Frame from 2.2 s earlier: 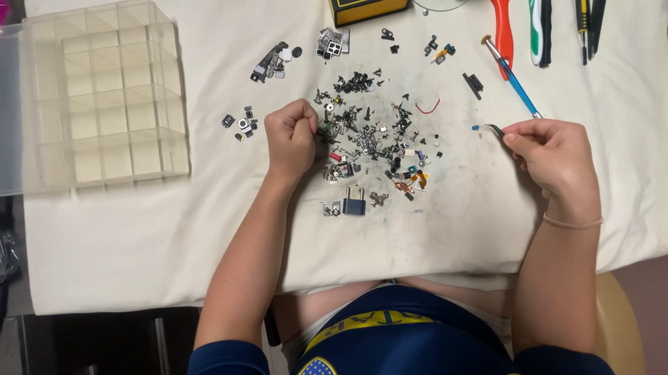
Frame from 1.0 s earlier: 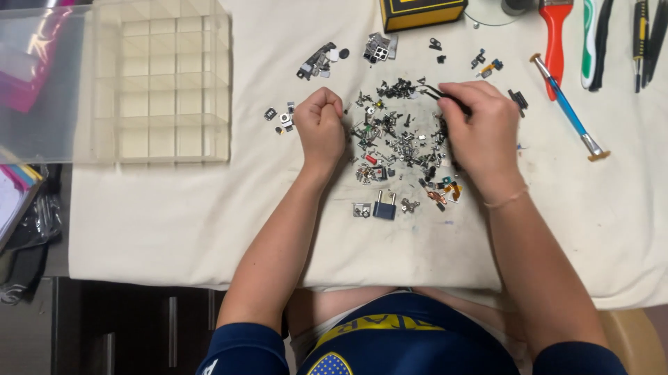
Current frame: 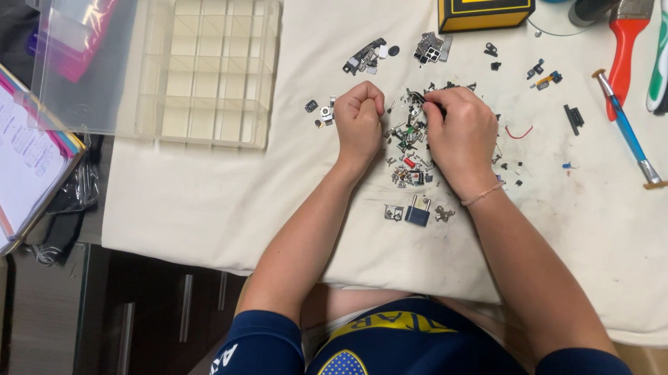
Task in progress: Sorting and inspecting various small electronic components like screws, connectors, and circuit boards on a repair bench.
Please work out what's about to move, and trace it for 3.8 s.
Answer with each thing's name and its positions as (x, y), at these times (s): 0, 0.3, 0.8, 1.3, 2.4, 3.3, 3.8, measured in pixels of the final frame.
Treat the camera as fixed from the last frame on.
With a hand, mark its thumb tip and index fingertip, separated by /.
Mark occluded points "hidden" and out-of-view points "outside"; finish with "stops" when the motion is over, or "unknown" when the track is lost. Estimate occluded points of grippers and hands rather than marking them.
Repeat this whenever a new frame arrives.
black curved tweezers: (421, 99) (446, 98) (608, 157) (596, 164) (585, 176) (614, 167) (620, 157)
tiny blue component: (567, 166) (567, 166) (567, 166) (567, 166) (567, 166) (567, 166) (595, 150)
right hand: (430, 103)/(427, 98) (451, 105)/(449, 98) (622, 160)/(613, 164) (612, 161)/(599, 165) (584, 159)/(580, 160) (591, 177)/(604, 169) (609, 154)/(611, 154)

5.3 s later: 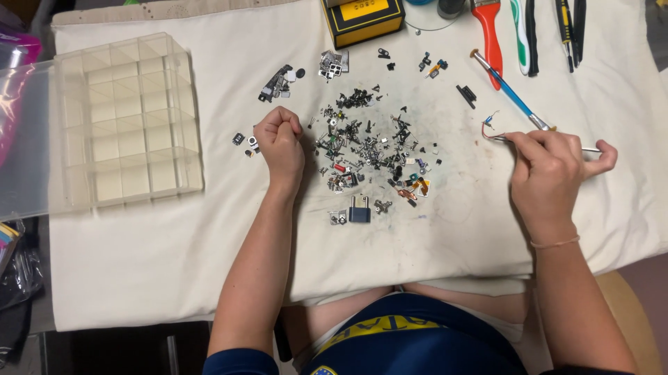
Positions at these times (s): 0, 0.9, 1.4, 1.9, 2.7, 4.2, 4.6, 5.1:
black curved tweezers: (505, 139) (436, 187) (432, 187) (444, 175) (372, 137) (276, 150) (357, 134) (366, 157)
module with orange flex cable: (421, 186) (421, 186) (418, 184) (429, 168) (359, 132) (247, 158) (246, 156) hidden
left hand: (290, 134)/(297, 135) (293, 132)/(302, 135) (292, 132)/(302, 135) (315, 139)/(331, 135) (370, 150)/(365, 136) (108, 136)/(166, 143) (146, 122)/(183, 146) (264, 108)/(270, 142)
right hand: (527, 142)/(505, 142) (448, 196)/(440, 181) (445, 196)/(438, 182) (451, 177)/(445, 166) (384, 131)/(374, 132) (289, 141)/(276, 147) (363, 140)/(355, 135) (363, 156)/(355, 151)

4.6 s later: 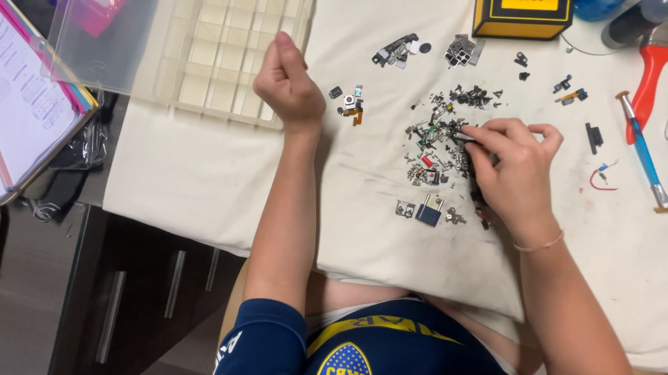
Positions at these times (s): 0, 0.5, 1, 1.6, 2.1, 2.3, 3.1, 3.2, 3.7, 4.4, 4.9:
black curved tweezers: (464, 133) (462, 159) (457, 168) (616, 91) (650, 106) (634, 123) (630, 155) (576, 136) (429, 122) (433, 123) (450, 124)
small red plastic piece: (427, 161) (427, 161) (430, 159) (596, 67) (640, 84) (616, 105) (582, 137) stops
left hand: (279, 40)/(297, 79) (388, 70)/(375, 108) (370, 63)/(351, 97) (364, 60)/(349, 98) (356, 57)/(349, 96) (353, 57)/(346, 96) (359, 57)/(342, 93) (360, 58)/(344, 93) (363, 60)/(345, 94) stops
right hand: (469, 141)/(463, 133) (459, 157)/(454, 150) (458, 167)/(451, 166) (617, 98)/(608, 86) (651, 121)/(651, 106) (638, 132)/(632, 122) (622, 168)/(628, 145) (577, 146)/(568, 131) (444, 122)/(428, 125) (451, 123)/(440, 125) (462, 128)/(452, 124)

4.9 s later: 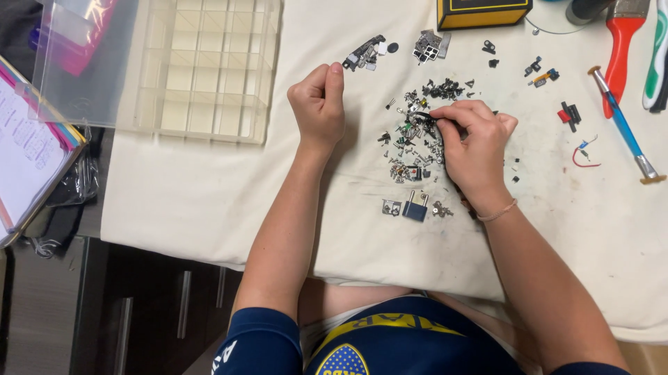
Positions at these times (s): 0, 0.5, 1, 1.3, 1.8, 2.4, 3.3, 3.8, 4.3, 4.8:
black curved tweezers: (429, 117) (420, 109) (416, 112) (518, 137) (600, 167) (408, 103) (407, 100) (408, 100) (409, 104) (413, 104)
right hand: (441, 119)/(431, 116) (431, 111)/(421, 106) (426, 114)/(417, 111) (509, 136)/(508, 129) (612, 175)/(603, 165) (419, 105)/(406, 103) (420, 96)/(413, 99) (419, 96)/(414, 98) (422, 105)/(414, 103) (426, 105)/(417, 103)

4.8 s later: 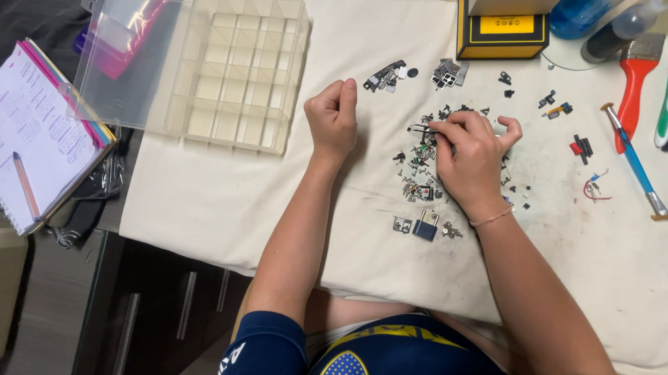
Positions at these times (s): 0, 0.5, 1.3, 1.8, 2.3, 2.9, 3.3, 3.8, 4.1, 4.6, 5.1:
black curved tweezers: (427, 128) (427, 129) (573, 183) (618, 193) (582, 177) (525, 244) (520, 237) (522, 235) (533, 214) (517, 128) (513, 133)
SIM tray with yellow label: (498, 228) (498, 228) (498, 228) (498, 228) (498, 228) (498, 228) (497, 227) (501, 227) (508, 206) (538, 98) (496, 122)
left hand: (348, 80)/(346, 117) (348, 80)/(346, 118) (348, 84)/(334, 118) (351, 85)/(335, 120) (354, 87)/(338, 120) (354, 87)/(337, 119) (353, 87)/(340, 121) (343, 83)/(327, 117) (296, 82)/(299, 116) (309, 82)/(311, 116) (274, 79)/(283, 112)
right hand: (440, 130)/(431, 128) (440, 131)/(431, 129) (578, 191)/(576, 184) (635, 208)/(621, 198) (577, 177)/(573, 164) (529, 253)/(528, 237) (526, 246)/(522, 232) (528, 244)/(526, 232) (538, 218)/(538, 209) (517, 134)/(513, 125) (513, 139)/(517, 127)

